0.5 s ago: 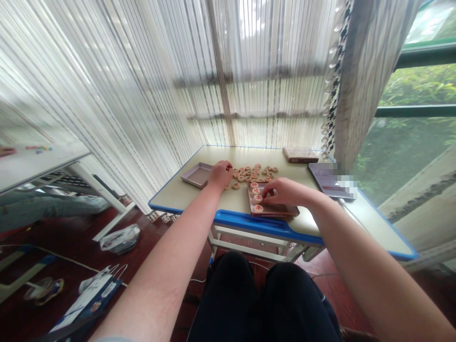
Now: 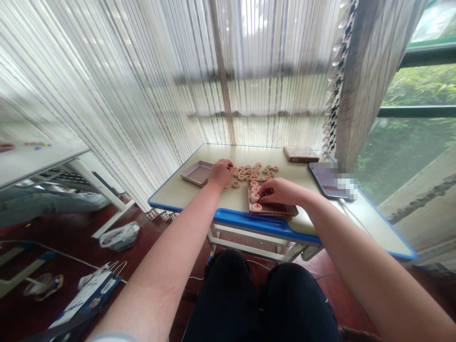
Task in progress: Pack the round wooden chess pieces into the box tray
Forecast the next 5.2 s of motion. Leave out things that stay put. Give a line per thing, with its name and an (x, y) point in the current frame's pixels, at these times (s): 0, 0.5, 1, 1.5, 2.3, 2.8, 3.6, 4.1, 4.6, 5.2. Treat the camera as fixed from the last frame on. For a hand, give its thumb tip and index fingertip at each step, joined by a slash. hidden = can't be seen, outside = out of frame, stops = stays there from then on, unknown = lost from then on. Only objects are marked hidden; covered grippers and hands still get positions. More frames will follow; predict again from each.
right hand: (260, 202)/(262, 200) (259, 202)/(262, 200) (264, 195)/(265, 195) (258, 191)/(262, 191) (259, 184)/(262, 181) (259, 184)/(262, 181) (257, 191)/(260, 188) (256, 189)/(262, 187) (257, 189)/(262, 188) (270, 181)/(266, 181)

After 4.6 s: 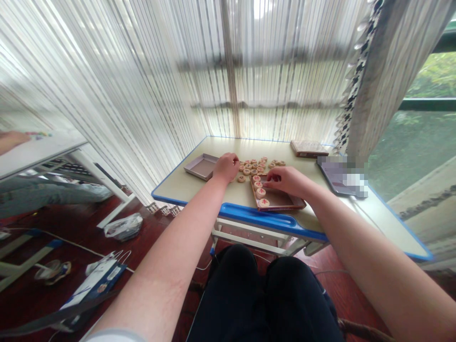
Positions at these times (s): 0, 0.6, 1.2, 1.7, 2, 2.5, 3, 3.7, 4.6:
left hand: (236, 161)/(238, 163) (236, 161)/(238, 162) (232, 160)/(237, 158) (233, 159)/(236, 155) (235, 161)/(238, 159) (245, 170)/(245, 168) (249, 169)/(248, 161) (266, 173)/(263, 162) (245, 169)/(250, 164)
right hand: (264, 184)/(270, 183) (278, 175)/(273, 175) (281, 172)/(274, 171) (275, 200)/(268, 205) (277, 191)/(272, 196) (279, 173)/(274, 177) (281, 169)/(276, 162) (271, 173)/(266, 172) (274, 190)/(272, 189)

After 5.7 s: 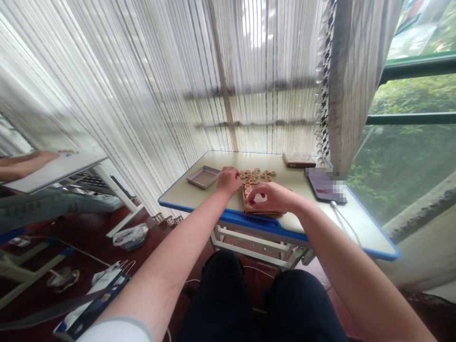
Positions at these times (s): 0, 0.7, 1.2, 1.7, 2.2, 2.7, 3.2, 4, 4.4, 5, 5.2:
round wooden chess piece: hidden hidden hidden hidden (261, 171) (258, 172) (254, 190) stops
left hand: (237, 176)/(239, 177) (236, 175)/(239, 176) (237, 176)/(240, 177) (238, 178)/(241, 179) (236, 172)/(241, 174) (237, 174)/(242, 174) (237, 174)/(240, 175) (237, 173)/(240, 175) (236, 173)/(240, 175) (234, 171)/(234, 166) (233, 170)/(234, 166)
right hand: (255, 206)/(250, 205) (250, 208)/(249, 204) (262, 181)/(259, 177) (265, 174)/(264, 167) (258, 171)/(258, 171) (256, 174)/(255, 172) (259, 193)/(254, 195) (257, 191)/(255, 191) stops

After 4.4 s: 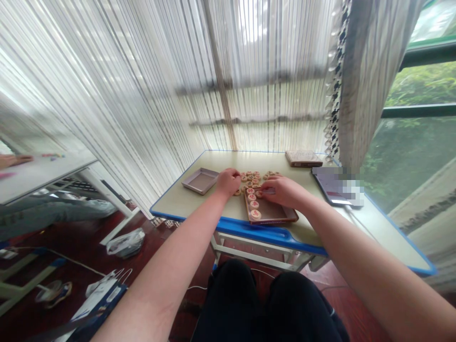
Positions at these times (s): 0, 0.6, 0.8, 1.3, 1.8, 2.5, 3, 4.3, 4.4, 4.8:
round wooden chess piece: hidden hidden hidden hidden hidden hidden (274, 173) (268, 198) stops
left hand: (237, 176)/(241, 178) (234, 174)/(234, 167) (234, 172)/(234, 168) (245, 179)/(246, 174) (244, 178)/(250, 176) (258, 173)/(257, 173) (261, 173)/(258, 171) (250, 165)/(250, 160) (249, 165)/(249, 158) (248, 168)/(248, 163)
right hand: (261, 194)/(260, 192) (260, 194)/(259, 193) (260, 194)/(259, 193) (270, 179)/(270, 176) (276, 178)/(274, 177) (283, 167)/(277, 164) (276, 172)/(272, 171) (270, 197)/(267, 196) (269, 198)/(266, 197) (270, 202)/(267, 196)

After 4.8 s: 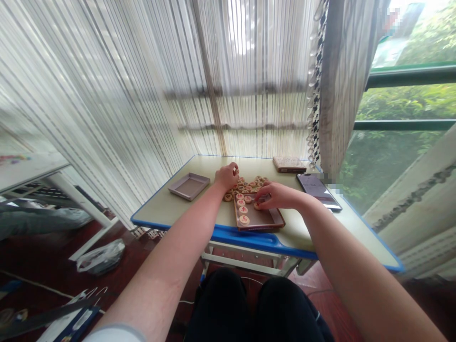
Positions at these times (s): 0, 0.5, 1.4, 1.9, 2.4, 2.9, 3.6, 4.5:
round wooden chess piece: (257, 205) (256, 204) (250, 199) (249, 199) hidden hidden hidden hidden
round wooden chess piece: hidden hidden (236, 173) (237, 173) (243, 174) (248, 174) (256, 176) (255, 206)
left hand: (237, 174)/(238, 169) (236, 176)/(235, 174) (238, 176)/(238, 171) (239, 175)/(239, 169) (245, 175)/(244, 167) (250, 167)/(251, 173) (255, 173)/(255, 176) (242, 171)/(241, 173)
right hand: (259, 208)/(255, 202) (258, 205)/(255, 203) (249, 199)/(247, 195) (248, 199)/(246, 195) (257, 185)/(254, 179) (261, 178)/(260, 173) (258, 179)/(261, 175) (257, 208)/(260, 205)

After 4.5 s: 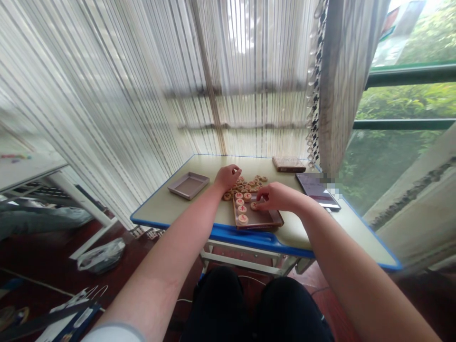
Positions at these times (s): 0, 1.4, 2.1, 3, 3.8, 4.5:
left hand: (241, 170)/(240, 172) (238, 173)/(237, 170) (241, 177)/(241, 176) (234, 176)/(236, 176) (225, 173)/(227, 168) (228, 174)/(228, 172)
right hand: (256, 208)/(259, 204) (253, 206)/(251, 206) (264, 180)/(264, 171) (265, 178)/(270, 188) (261, 183)/(262, 178) (254, 201)/(253, 199)

